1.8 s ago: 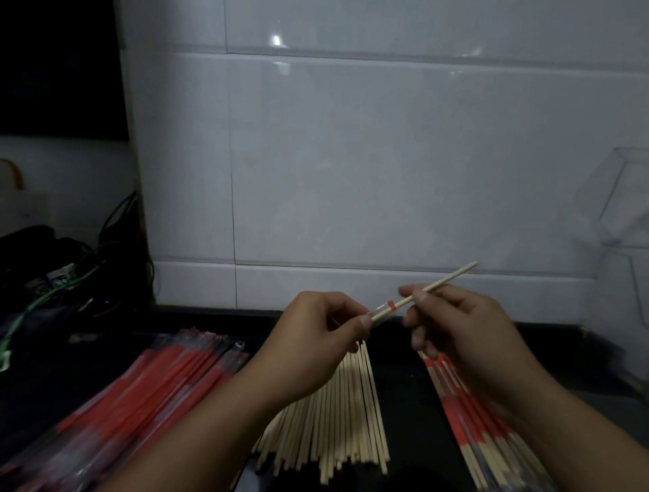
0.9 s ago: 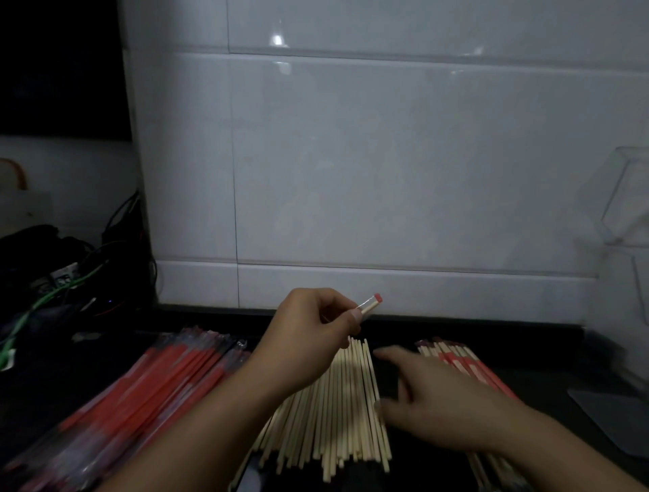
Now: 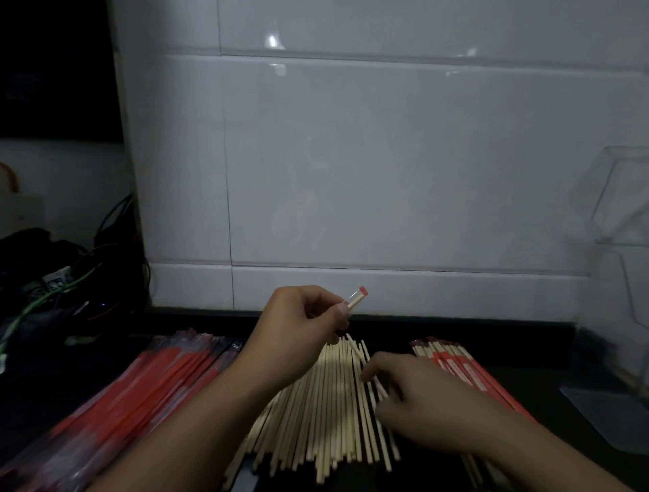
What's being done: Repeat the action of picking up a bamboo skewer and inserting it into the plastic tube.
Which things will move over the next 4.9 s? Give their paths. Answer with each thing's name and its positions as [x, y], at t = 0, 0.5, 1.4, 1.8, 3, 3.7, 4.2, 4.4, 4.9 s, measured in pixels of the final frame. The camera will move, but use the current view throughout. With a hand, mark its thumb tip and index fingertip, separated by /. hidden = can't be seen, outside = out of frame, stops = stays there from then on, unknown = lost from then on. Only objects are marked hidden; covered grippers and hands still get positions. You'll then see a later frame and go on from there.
red and clear plastic sleeve: [330, 327] [334, 330] [338, 341] [338, 341] [366, 351] [465, 385] hidden hidden hidden
bamboo skewer: [330, 329] [334, 332] [338, 342] [338, 342] [366, 353] hidden hidden hidden hidden
bamboo skewer: [386, 396] [461, 275] [441, 283] [375, 309] [369, 347] hidden hidden hidden hidden
bamboo skewer: hidden [378, 399] [378, 399] [378, 399] [378, 399] [378, 399] [378, 399] [377, 398] [390, 405]
left hand: [342, 303]/[351, 309] [348, 307]/[358, 313] [363, 321]/[372, 325] [361, 317]/[370, 320] [377, 341]/[380, 346] [288, 313]/[281, 324] [233, 346]/[228, 343] [248, 333]/[238, 331] [336, 275]/[349, 259]
right hand: [373, 394]/[354, 372] [497, 247]/[473, 256] [475, 257]/[452, 265] [435, 289]/[441, 248] [446, 277]/[431, 293] [440, 355]/[446, 365] [394, 351]/[398, 357] [357, 393]/[361, 377] [380, 403]/[386, 401]

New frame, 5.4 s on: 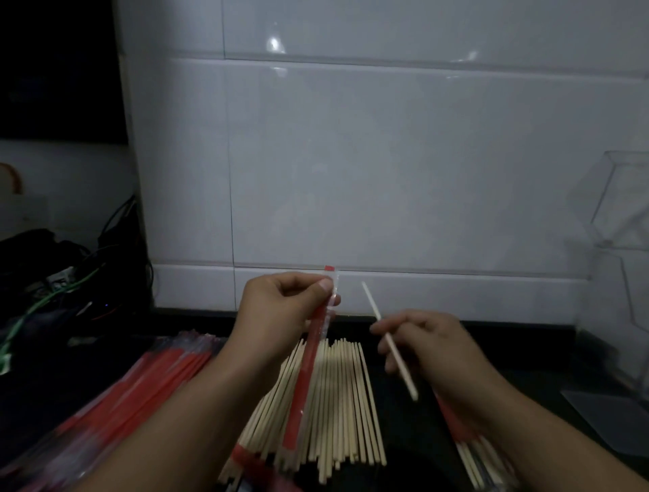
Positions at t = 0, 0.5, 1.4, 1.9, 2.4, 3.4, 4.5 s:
red and clear plastic sleeve: [308, 363] [299, 382] [308, 371] [314, 367] [316, 366] [315, 367] [288, 321]
bamboo skewer: [389, 340] [470, 272] [455, 280] [452, 280] [454, 280] [376, 310] [286, 322]
left hand: [326, 281]/[335, 282] [360, 303]/[367, 316] [362, 312]/[371, 318] [364, 313]/[370, 324] [370, 317]/[372, 321] [366, 315]/[370, 319] [277, 235]/[290, 232]
right hand: [397, 336]/[372, 333] [498, 254]/[474, 259] [484, 260]/[459, 267] [478, 263]/[456, 270] [477, 264]/[455, 271] [402, 302]/[392, 283] [363, 374]/[351, 342]

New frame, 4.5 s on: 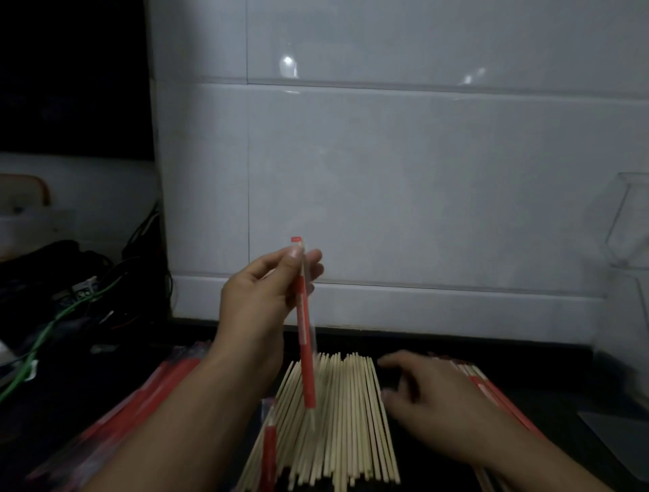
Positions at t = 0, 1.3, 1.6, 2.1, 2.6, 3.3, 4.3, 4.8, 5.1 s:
red and clear plastic sleeve: [305, 335] [328, 365] [334, 371] [335, 381] [329, 381] [338, 409] [374, 383] [414, 368] [470, 410]
bamboo skewer: [306, 337] hidden hidden hidden hidden [338, 409] [374, 383] [413, 368] [469, 410]
bamboo skewer: [383, 416] [486, 290] [493, 288] [469, 296] [370, 328] [340, 410] [377, 384] [416, 368] [472, 410]
red and clear plastic sleeve: [269, 459] [269, 459] [269, 459] [269, 459] [269, 459] [269, 459] [269, 459] [269, 459] [319, 481]
left hand: [296, 251]/[308, 248] [367, 312]/[372, 314] [372, 321]/[377, 324] [382, 332]/[385, 333] [378, 325]/[378, 330] [391, 345]/[386, 335] [387, 363]/[391, 358] [396, 342]/[387, 341] [409, 470]/[374, 435]
right hand: [377, 390]/[365, 357] [539, 260]/[506, 273] [548, 263]/[517, 274] [509, 267]/[478, 282] [435, 319]/[424, 282] [406, 323]/[395, 339] [446, 300]/[436, 321] [417, 322]/[406, 341] [449, 389]/[460, 390]

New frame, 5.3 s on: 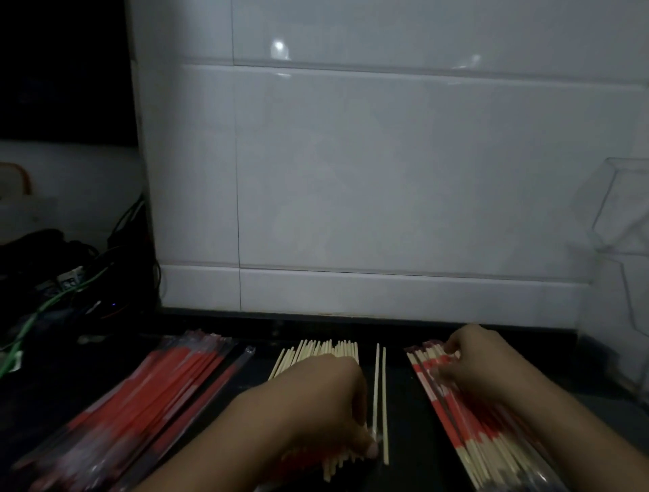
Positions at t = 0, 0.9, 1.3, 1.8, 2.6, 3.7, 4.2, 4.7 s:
red and clear plastic sleeve: [299, 460] [284, 361] [296, 333] [341, 326] [302, 347] [298, 348] [296, 347] [298, 356]
bamboo skewer: [385, 405] [369, 410] [363, 412] [363, 412] [363, 412] [363, 420] [362, 403] [476, 287]
bamboo skewer: [376, 399] [363, 420] [354, 426] stops
left hand: [381, 447]/[362, 425] [333, 276]/[342, 284] [257, 232]/[270, 231] [300, 259]/[298, 214] [337, 311]/[342, 324] [335, 306]/[340, 315] [336, 304]/[341, 316] [328, 330]/[350, 330]
right hand: [431, 368]/[445, 357] [367, 413]/[350, 422] [348, 386]/[334, 375] [370, 349]/[366, 356] [366, 415]/[349, 412] [372, 426]/[349, 424] [364, 398]/[358, 404] [503, 272]/[546, 237]

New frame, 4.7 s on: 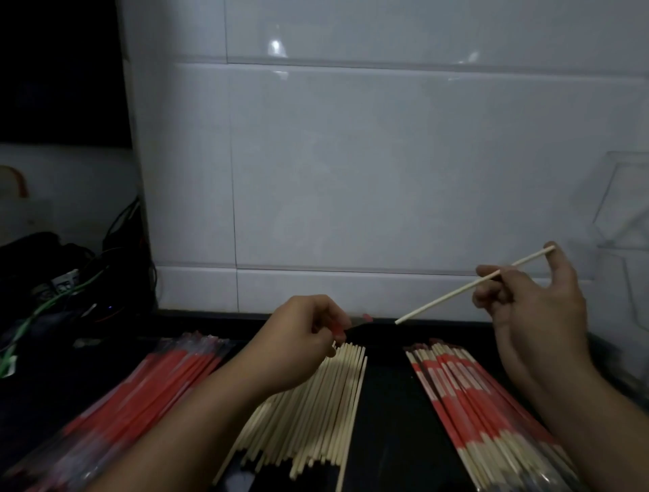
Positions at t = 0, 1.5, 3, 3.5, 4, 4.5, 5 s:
red and clear plastic sleeve: [294, 357] [301, 365] [299, 364] [303, 365] [306, 369] [309, 368] [316, 377]
bamboo skewer: [475, 284] [441, 290] [301, 364] [305, 365] [308, 369] [311, 368] [316, 377]
bamboo skewer: [352, 426] [352, 426] [433, 323] [465, 287] [446, 293] [370, 324] [318, 378]
left hand: [325, 331]/[348, 330] [356, 321]/[363, 329] [343, 309]/[350, 317] [353, 319]/[360, 328] [357, 326]/[364, 333] [362, 327]/[368, 333] [372, 333]/[373, 327]
right hand: [501, 269]/[545, 233] [478, 268]/[518, 231] [469, 262]/[475, 234] [531, 260]/[543, 242] [511, 263]/[522, 243] [444, 283]/[429, 272] [385, 325]/[374, 328]

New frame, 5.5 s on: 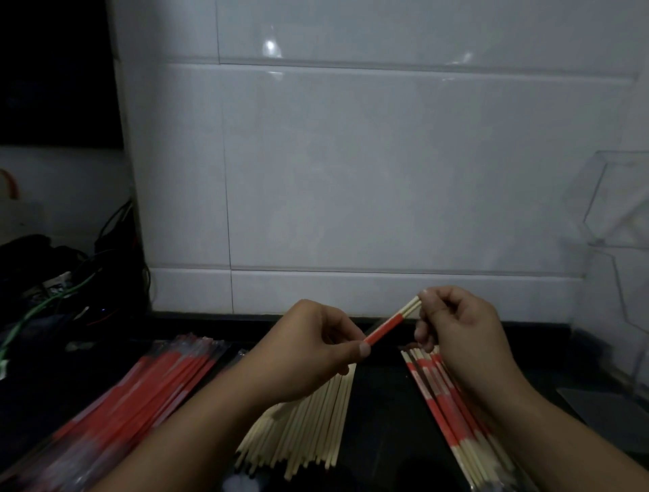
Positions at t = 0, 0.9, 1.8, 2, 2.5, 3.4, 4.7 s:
red and clear plastic sleeve: [355, 350] [451, 400] hidden hidden hidden hidden hidden
pile of bamboo skewers: [301, 414] [303, 407] [331, 408] [334, 411] [323, 408] stops
red and clear plastic sleeve: [175, 425] [175, 425] [175, 425] [175, 425] [202, 381] [256, 292] [263, 341]
left hand: [369, 344]/[369, 347] [324, 367]/[295, 343] [335, 372]/[322, 361] [335, 357]/[324, 343] [245, 357]/[233, 349] [207, 255]/[214, 261] [350, 342]/[346, 317]
right hand: [426, 289]/[412, 304] [419, 343]/[425, 344] [337, 399]/[323, 376] [344, 398]/[339, 404] [339, 388]/[317, 371] [354, 376]/[322, 359] [346, 340]/[344, 343]

